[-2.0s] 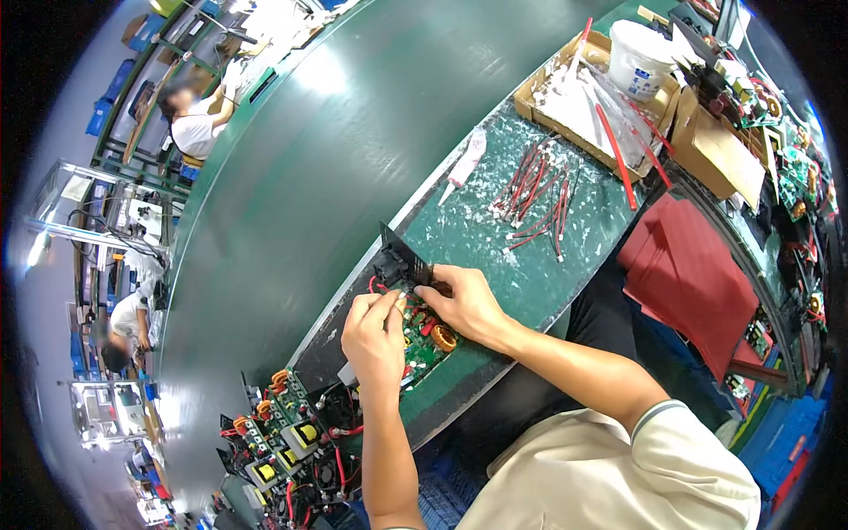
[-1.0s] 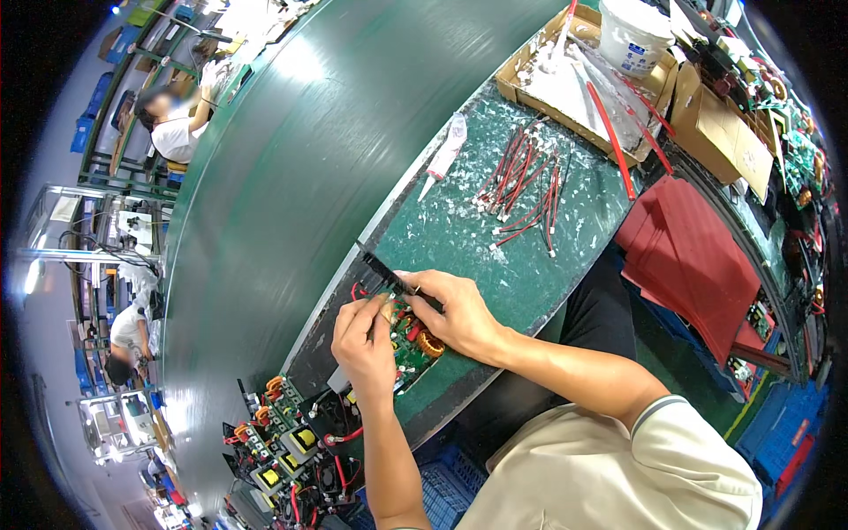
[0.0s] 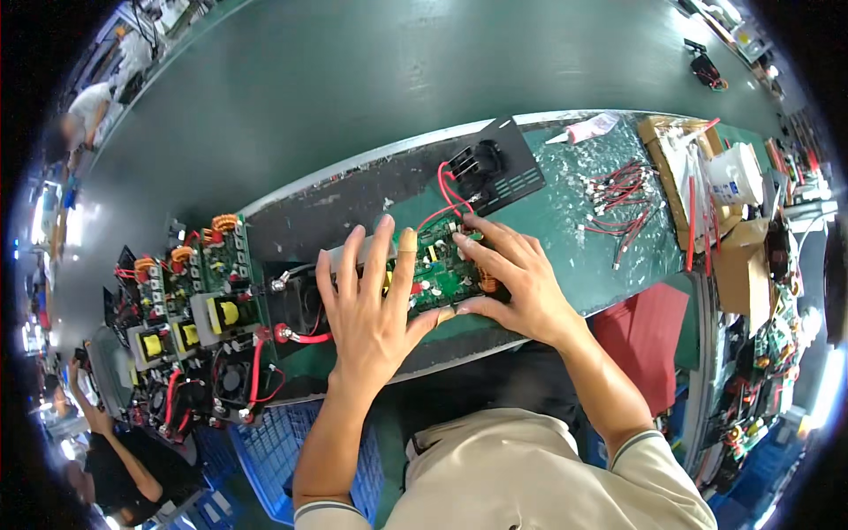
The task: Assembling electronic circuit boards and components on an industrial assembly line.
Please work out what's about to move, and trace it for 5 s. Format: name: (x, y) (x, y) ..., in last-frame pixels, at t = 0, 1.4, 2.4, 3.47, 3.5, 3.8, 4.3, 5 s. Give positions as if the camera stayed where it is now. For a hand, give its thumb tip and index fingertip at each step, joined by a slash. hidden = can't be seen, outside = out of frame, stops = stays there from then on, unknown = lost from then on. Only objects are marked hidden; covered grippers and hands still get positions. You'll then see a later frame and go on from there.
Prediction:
green circuit board assembly with black end panels: (419, 276) (439, 264) (441, 265) (450, 265) (450, 266) (450, 267) (439, 265) (434, 275)
left hand: (436, 312)/(408, 234) (463, 299)/(459, 292) (469, 295)/(461, 292) (458, 289)/(457, 287) (457, 289)/(456, 287) (454, 289)/(455, 281) (457, 283)/(451, 279) (429, 304)/(427, 285)
right hand: (466, 312)/(459, 237) (479, 285)/(471, 268) (480, 281)/(474, 270) (478, 274)/(469, 260) (478, 275)/(469, 260) (479, 274)/(470, 260) (476, 272)/(466, 257) (469, 296)/(468, 276)

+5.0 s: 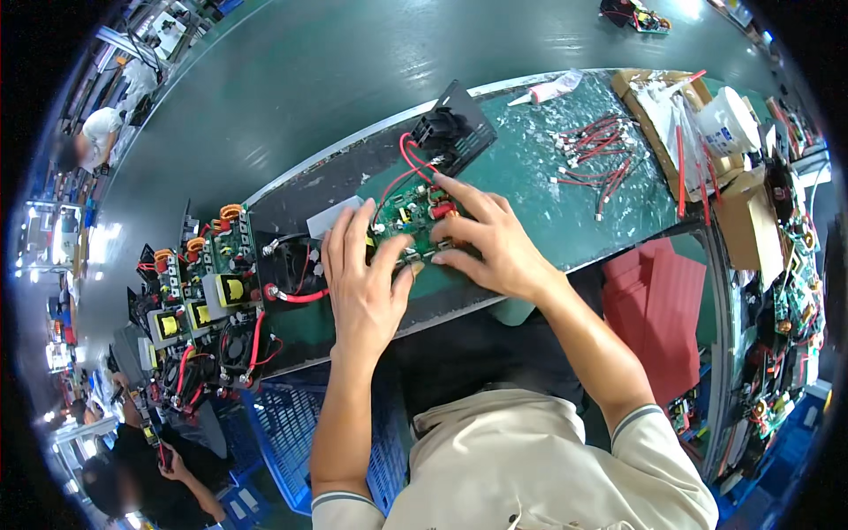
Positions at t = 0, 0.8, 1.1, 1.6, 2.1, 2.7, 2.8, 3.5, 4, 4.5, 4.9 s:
green circuit board assembly with black end panels: (392, 228) (403, 224) (396, 214) (396, 214) (397, 216) (402, 217) (401, 215) (386, 232) (375, 255) (365, 257) (360, 258)
red applicator stick with white tip: (681, 168) (681, 168) (681, 168) (714, 159) (714, 164) (708, 159) (718, 162) (688, 204) (585, 296) (549, 288) (521, 311)
left hand: (408, 268)/(402, 248) (396, 272)/(385, 261) (435, 329)/(429, 314) (405, 323)/(395, 270) (404, 262)/(357, 192) (420, 262)/(354, 202) (420, 261)/(354, 202) (428, 283)/(365, 220) (429, 277)/(351, 219) (431, 273)/(351, 215) (436, 275)/(354, 216)
right hand: (444, 257)/(440, 236) (567, 233)/(563, 188) (686, 188)/(671, 152) (688, 137)/(692, 137) (688, 137)/(691, 133) (679, 140)/(681, 137) (685, 142)/(686, 136) (653, 205)/(649, 181) (500, 281)/(495, 265) (475, 270)/(459, 260) (451, 278)/(433, 270)

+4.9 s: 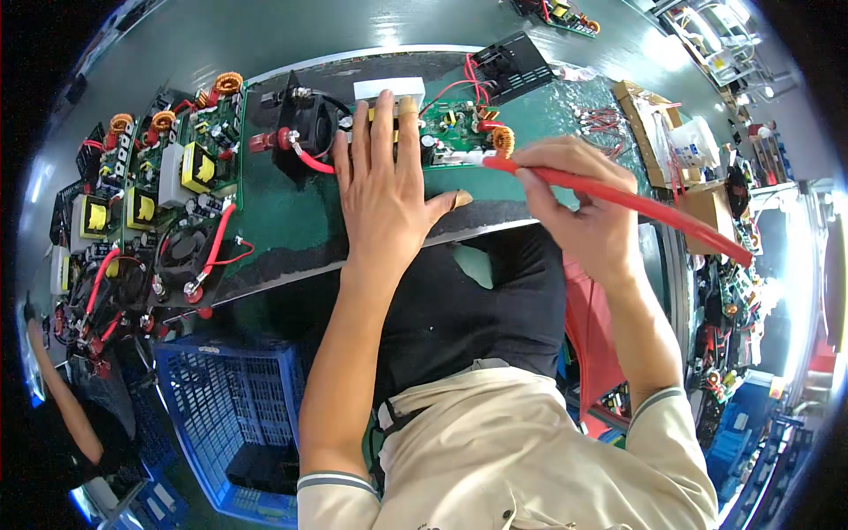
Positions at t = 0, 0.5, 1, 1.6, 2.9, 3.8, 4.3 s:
green circuit board assembly with black end panels: (421, 134) (424, 134) (422, 135) (415, 141) (235, 14) (155, 59) (155, 59)
red applicator stick with white tip: (612, 195) (679, 130) (628, 187) (651, 179) (658, 157) stops
green circuit board assembly with black end panels: (559, 16) (559, 16) (559, 16) (559, 16) (559, 16) outside (362, 151)
right hand: (526, 170)/(519, 154) (614, 118)/(614, 103) (549, 178)/(547, 164) (580, 151)/(580, 133) (566, 145)/(563, 109) (557, 160)/(557, 128) (659, 180)/(648, 164)

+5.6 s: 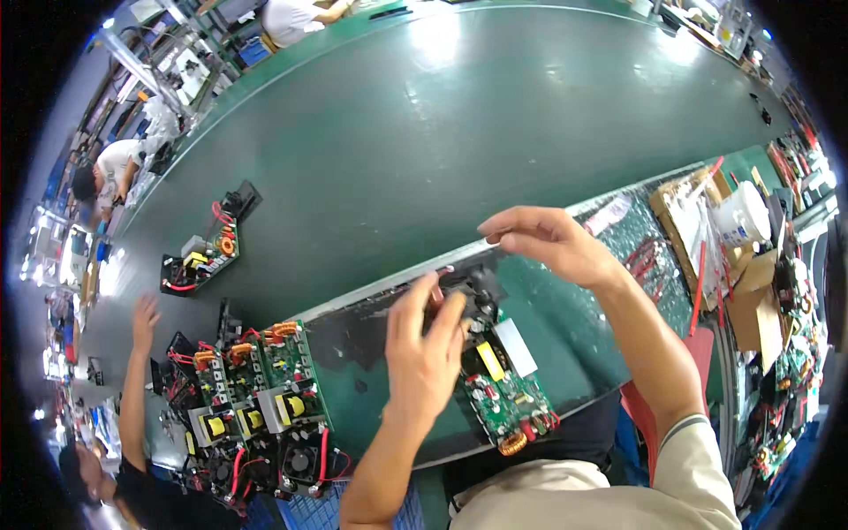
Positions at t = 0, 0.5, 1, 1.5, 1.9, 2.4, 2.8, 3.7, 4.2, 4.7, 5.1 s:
green circuit board assembly with black end panels: (500, 374) (509, 372) (514, 379) (486, 376) (480, 366) (466, 367) (465, 364) (468, 379) stops
left hand: (459, 326)/(459, 297) (468, 332)/(471, 311) (466, 336)/(465, 327) (457, 314)/(447, 288) (451, 307)/(440, 279) (456, 301)/(448, 269) (454, 297)/(447, 264) (506, 353)/(490, 298) stops
right hand: (502, 242)/(480, 231) (440, 273)/(424, 269) (487, 281)/(482, 282) (499, 288)/(504, 292) (490, 302)/(498, 305) (493, 310)/(497, 311) (494, 305)/(491, 304) (497, 307)/(489, 306) (494, 304)/(488, 304) (492, 309)/(483, 309) (490, 311)/(482, 306)

